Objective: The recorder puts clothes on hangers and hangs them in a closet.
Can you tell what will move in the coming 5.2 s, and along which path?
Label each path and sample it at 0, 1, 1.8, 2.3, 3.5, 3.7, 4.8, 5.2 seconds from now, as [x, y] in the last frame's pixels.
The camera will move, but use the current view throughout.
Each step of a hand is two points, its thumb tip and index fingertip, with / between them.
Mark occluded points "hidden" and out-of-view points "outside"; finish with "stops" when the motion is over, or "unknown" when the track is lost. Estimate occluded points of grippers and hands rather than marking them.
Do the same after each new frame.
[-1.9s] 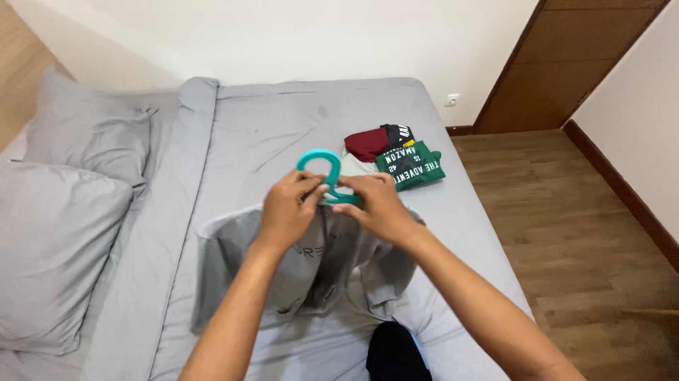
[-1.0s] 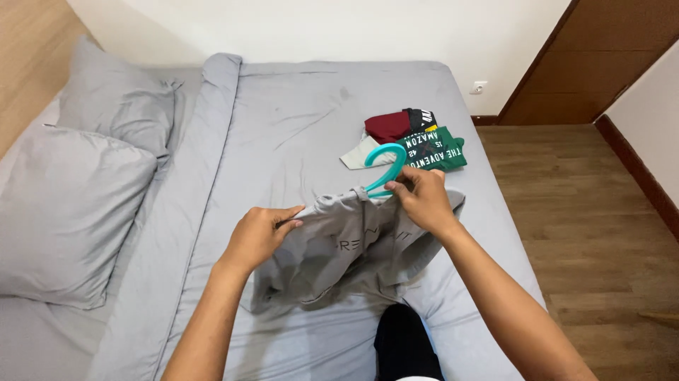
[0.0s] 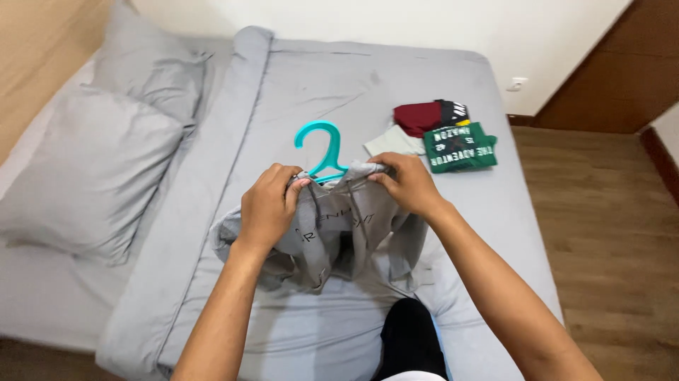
gray hoodie: [331, 233] [265, 226] [274, 212] [271, 221] [275, 223] [276, 222] [287, 222] [286, 216]
teal plastic hanger: [330, 162] [201, 177] [230, 198] [231, 203] [240, 197] [241, 195] [288, 182] [286, 183]
left hand: [307, 179]/[299, 173] [189, 202]/[176, 199] [234, 198]/[230, 205] [230, 202]/[228, 204] [240, 199]/[238, 200] [241, 197]/[240, 198] [253, 221]/[244, 210] [266, 204]/[263, 198]
right hand: [368, 178]/[366, 163] [286, 150]/[281, 146] [280, 163]/[276, 160] [269, 180]/[261, 173] [289, 178]/[283, 177] [295, 177]/[290, 177] [303, 185]/[299, 180] [302, 184]/[297, 175]

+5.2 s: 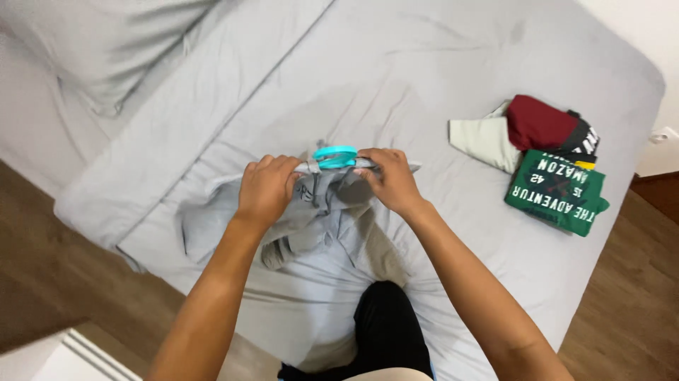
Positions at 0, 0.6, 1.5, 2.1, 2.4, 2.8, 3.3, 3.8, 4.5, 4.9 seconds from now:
gray hoodie: [318, 206] [320, 224] [251, 224] [257, 205] [263, 209] [253, 197] [245, 182] [257, 183] [270, 193] [291, 197]
teal plastic hanger: [339, 160] [349, 104] [241, 92] [246, 123] [270, 152] [295, 147] [308, 145] [311, 149] [298, 170] [288, 175]
left hand: [299, 176]/[299, 165] [264, 149]/[257, 113] [160, 154]/[143, 136] [177, 184]/[163, 163] [206, 194]/[200, 184] [248, 191]/[242, 184] [243, 200]/[240, 194] [265, 204]/[257, 182] [292, 194]/[280, 175] [294, 182]/[287, 177]
right hand: [359, 171]/[359, 156] [430, 148]/[435, 132] [309, 120]/[309, 108] [290, 132]/[286, 122] [304, 154]/[299, 148] [292, 189]/[275, 176] [293, 174]/[275, 168] [300, 186]/[281, 175] [333, 170]/[319, 157] [327, 172]/[313, 154]

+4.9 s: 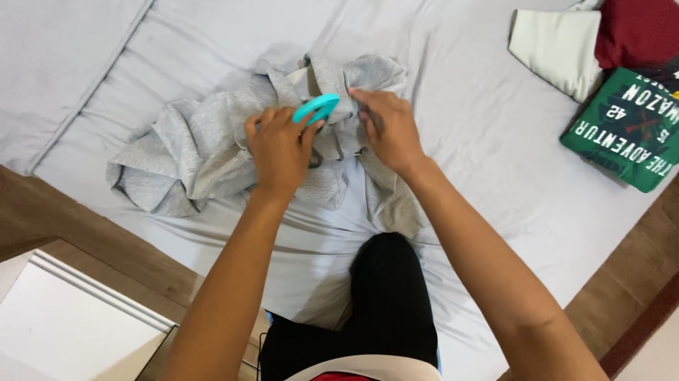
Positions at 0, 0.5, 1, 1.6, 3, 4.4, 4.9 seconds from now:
gray hoodie: [313, 143] [310, 147] [296, 161] [276, 147] [303, 146] [306, 157] [302, 179]
teal plastic hanger: [313, 112] [279, 110] [296, 122] [310, 116] [330, 118] [311, 138] [327, 154]
left hand: [320, 124]/[312, 115] [286, 121]/[277, 117] [298, 150]/[271, 113] [250, 150]/[244, 139] [304, 146]/[298, 125] [280, 158]/[277, 145] [283, 164]/[283, 148]
right hand: [364, 116]/[352, 89] [397, 117]/[391, 105] [331, 146]/[323, 115] [331, 140]/[328, 105] [370, 130]/[362, 110] [390, 139]/[384, 130] [363, 159]/[360, 120]

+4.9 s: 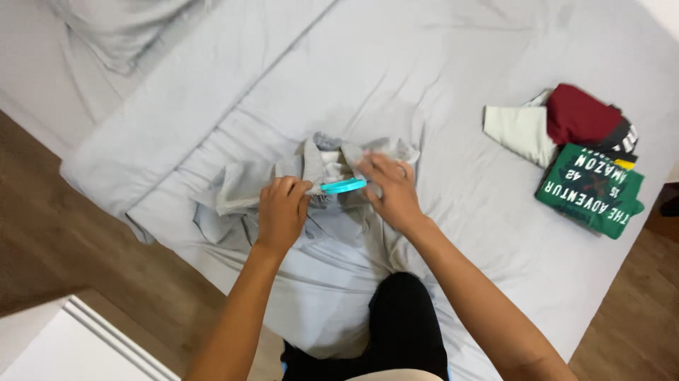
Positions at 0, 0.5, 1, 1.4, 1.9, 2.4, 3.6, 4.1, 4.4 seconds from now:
gray hoodie: [324, 206] [332, 249] [328, 277] [314, 265] [286, 258] [307, 237] [282, 234] [273, 246] [273, 243]
teal plastic hanger: [339, 187] [363, 176] [372, 176] [335, 174] [316, 152] [352, 144] [322, 158] [274, 180] [270, 186]
left hand: [310, 196]/[310, 184] [288, 214]/[268, 175] [224, 238]/[211, 217] [236, 216]/[224, 193] [214, 195]/[206, 179] [223, 208]/[214, 191] [201, 210]/[194, 198] [246, 217]/[229, 175] [233, 206]/[231, 191]
right hand: [365, 190]/[360, 162] [396, 185]/[387, 170] [417, 187]/[407, 167] [378, 187]/[372, 170] [309, 187]/[320, 146] [351, 146]/[353, 142] [329, 158]/[332, 157] [290, 178]/[296, 177] [286, 189]/[294, 177]

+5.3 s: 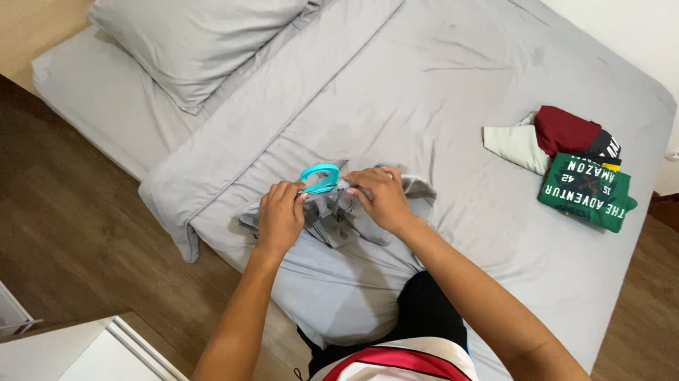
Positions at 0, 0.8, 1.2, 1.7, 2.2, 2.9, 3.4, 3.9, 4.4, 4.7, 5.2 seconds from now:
gray hoodie: [337, 217] [322, 224] [308, 222] [262, 206] [284, 192] [270, 176] [206, 158] [108, 186] [47, 243] outside outside
teal plastic hanger: [324, 184] [313, 187] [304, 179] [257, 168] [269, 176] [278, 141] [159, 70] outside outside outside outside
left hand: [305, 196]/[304, 186] [290, 199]/[290, 190] [275, 189]/[276, 180] [239, 178]/[243, 162] [247, 185]/[249, 177] [241, 145]/[242, 135] [116, 101]/[107, 85] outside outside outside outside
right hand: [348, 193]/[346, 179] [353, 200]/[358, 188] [351, 196]/[349, 182] [312, 191]/[311, 181] [314, 184]/[311, 175] [314, 166]/[311, 147] [240, 93]/[226, 73] [130, 95]/[103, 66] outside outside outside

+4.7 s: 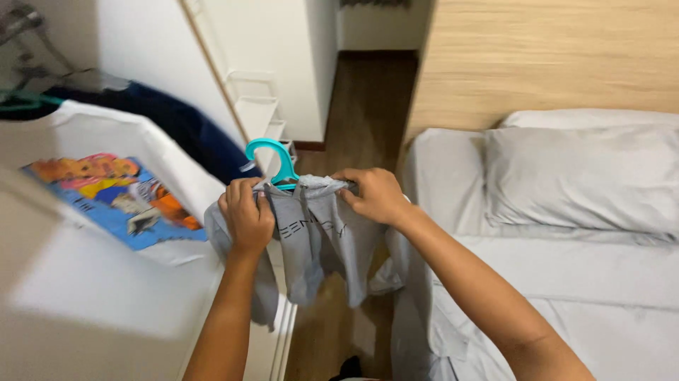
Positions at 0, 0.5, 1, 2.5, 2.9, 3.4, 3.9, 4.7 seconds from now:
gray hoodie: [313, 238] [257, 233] [250, 230] [171, 261] [159, 275] [134, 280] [119, 294] [144, 281]
teal plastic hanger: [285, 173] [206, 187] [198, 155] outside outside outside outside outside
white graphic T-shirt: [117, 185] [117, 185] [117, 185] [117, 185] [117, 185] [88, 210] [80, 233] [90, 228]
left hand: [264, 194]/[260, 181] [191, 212]/[186, 196] [191, 186]/[172, 165] [18, 196]/outside [46, 215]/[16, 204] [27, 234]/outside [20, 262]/outside [62, 255]/[10, 257]
right hand: [341, 193]/[335, 178] [271, 194]/[261, 182] [259, 177]/[252, 164] [135, 210]/[115, 195] [92, 225]/[75, 209] [83, 193]/[49, 174] [90, 212]/[32, 201] [123, 220]/[76, 198]

